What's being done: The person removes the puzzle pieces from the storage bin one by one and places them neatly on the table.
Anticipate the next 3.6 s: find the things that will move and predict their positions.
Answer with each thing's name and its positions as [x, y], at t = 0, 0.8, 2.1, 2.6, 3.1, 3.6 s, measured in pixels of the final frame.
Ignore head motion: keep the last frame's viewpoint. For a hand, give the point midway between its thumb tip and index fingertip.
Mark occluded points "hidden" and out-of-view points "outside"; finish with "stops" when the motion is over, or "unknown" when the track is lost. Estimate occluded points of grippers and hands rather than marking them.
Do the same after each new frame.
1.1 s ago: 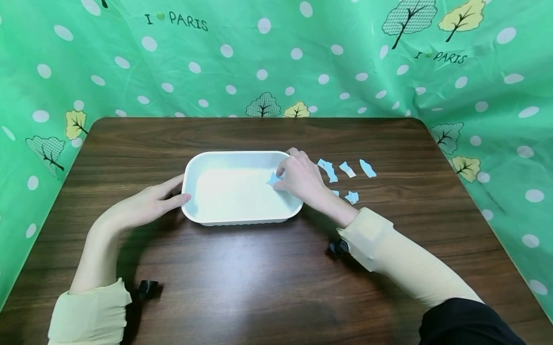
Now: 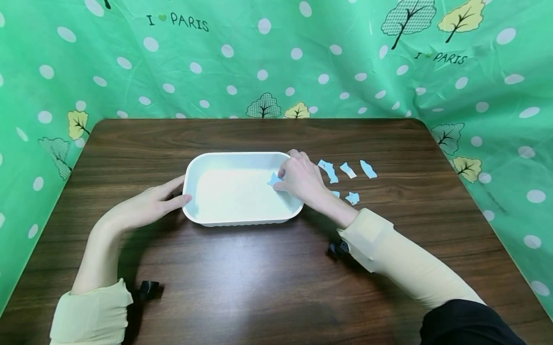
light blue puzzle piece: [274, 179] [273, 178] [298, 155] [351, 164] [371, 184] [375, 189]
right hand: [285, 184] [284, 181] [310, 160] [363, 168] [385, 188] [388, 192]

